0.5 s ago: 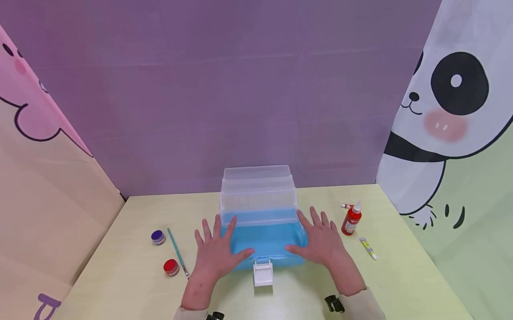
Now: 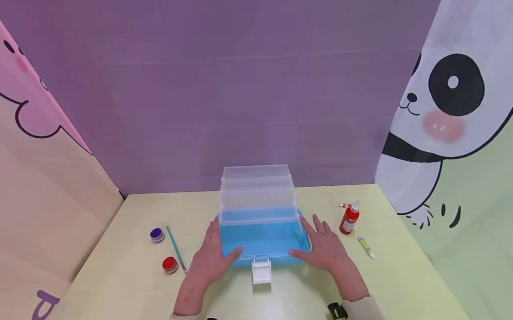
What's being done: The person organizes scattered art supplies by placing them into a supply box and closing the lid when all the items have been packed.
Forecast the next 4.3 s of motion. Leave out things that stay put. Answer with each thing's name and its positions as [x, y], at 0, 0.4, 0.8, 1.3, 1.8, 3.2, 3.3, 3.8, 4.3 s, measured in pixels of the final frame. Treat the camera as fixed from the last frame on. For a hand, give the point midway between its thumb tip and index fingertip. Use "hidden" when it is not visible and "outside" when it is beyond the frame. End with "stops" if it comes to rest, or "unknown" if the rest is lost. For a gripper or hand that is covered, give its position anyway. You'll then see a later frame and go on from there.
left hand: [223, 230] [213, 229] stops
right hand: [288, 231] [289, 234] [289, 236] [288, 237] [288, 237] [336, 216] stops

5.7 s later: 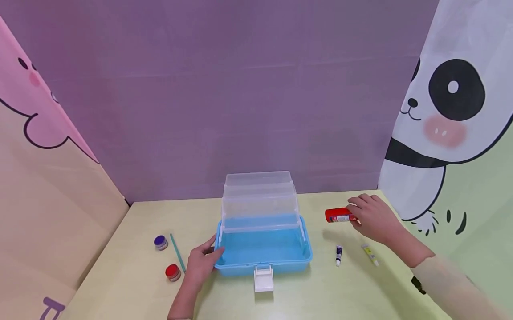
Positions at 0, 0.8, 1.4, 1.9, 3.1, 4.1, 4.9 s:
red paint bottle: [343, 214] [328, 219] [302, 225] [284, 229] [264, 243] [260, 256] [260, 256]
right hand: [340, 214] [326, 219] [301, 225] [282, 229] [262, 241] [273, 229] [310, 235]

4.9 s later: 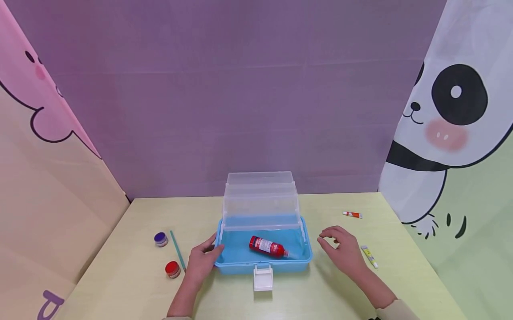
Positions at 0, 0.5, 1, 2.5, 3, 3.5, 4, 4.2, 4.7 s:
yellow paint tube: [370, 256] [370, 256] [370, 256] [367, 256] [364, 255] [355, 241] [341, 224] [337, 220] [321, 212]
right hand: [310, 236] [345, 236] [364, 251] [364, 262] [361, 258] [352, 245] [339, 227] [334, 222] [320, 214]

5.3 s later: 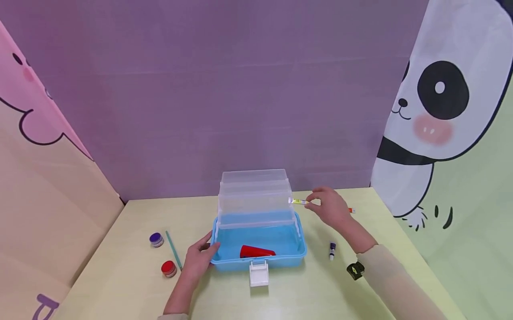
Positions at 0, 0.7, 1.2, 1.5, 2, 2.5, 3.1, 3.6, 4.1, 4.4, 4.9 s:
yellow paint tube: [299, 202] [281, 201] [276, 200] [273, 202] [272, 204] [271, 204] [270, 216] stops
right hand: [298, 203] [281, 202] [276, 202] [273, 202] [272, 203] [271, 203] [287, 192] [309, 195] [326, 197] [336, 200] [345, 205]

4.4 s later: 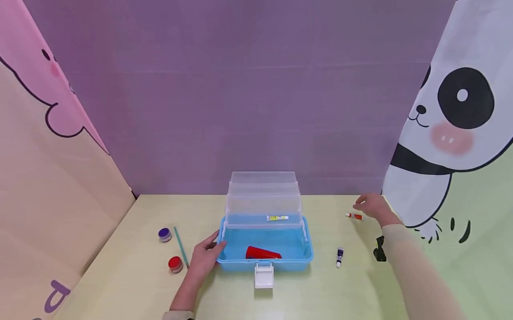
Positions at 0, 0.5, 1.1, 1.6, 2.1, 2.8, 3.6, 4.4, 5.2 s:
orange paint tube: [355, 216] [355, 216] [355, 216] [354, 216] [354, 215] [357, 212] [356, 213] [347, 211] [323, 203]
right hand: [346, 205] [355, 211] [351, 213] [349, 218] [348, 218] [350, 214] [352, 215] [344, 212] [319, 203]

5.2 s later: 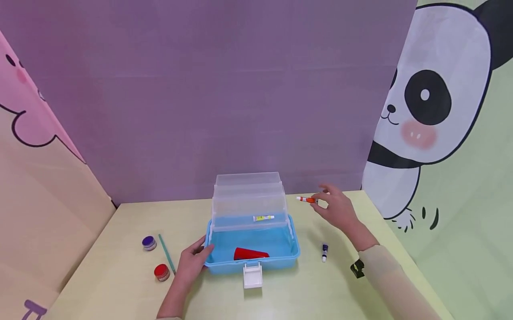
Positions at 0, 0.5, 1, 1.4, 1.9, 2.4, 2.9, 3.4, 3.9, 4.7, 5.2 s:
orange paint tube: [307, 200] [296, 196] [285, 196] [277, 200] [269, 202] [269, 200] [267, 201] [266, 202] [273, 204] stops
right hand: [304, 201] [294, 199] [282, 198] [274, 201] [267, 203] [268, 203] [265, 203] [265, 203] [281, 203] [312, 222] [318, 234]

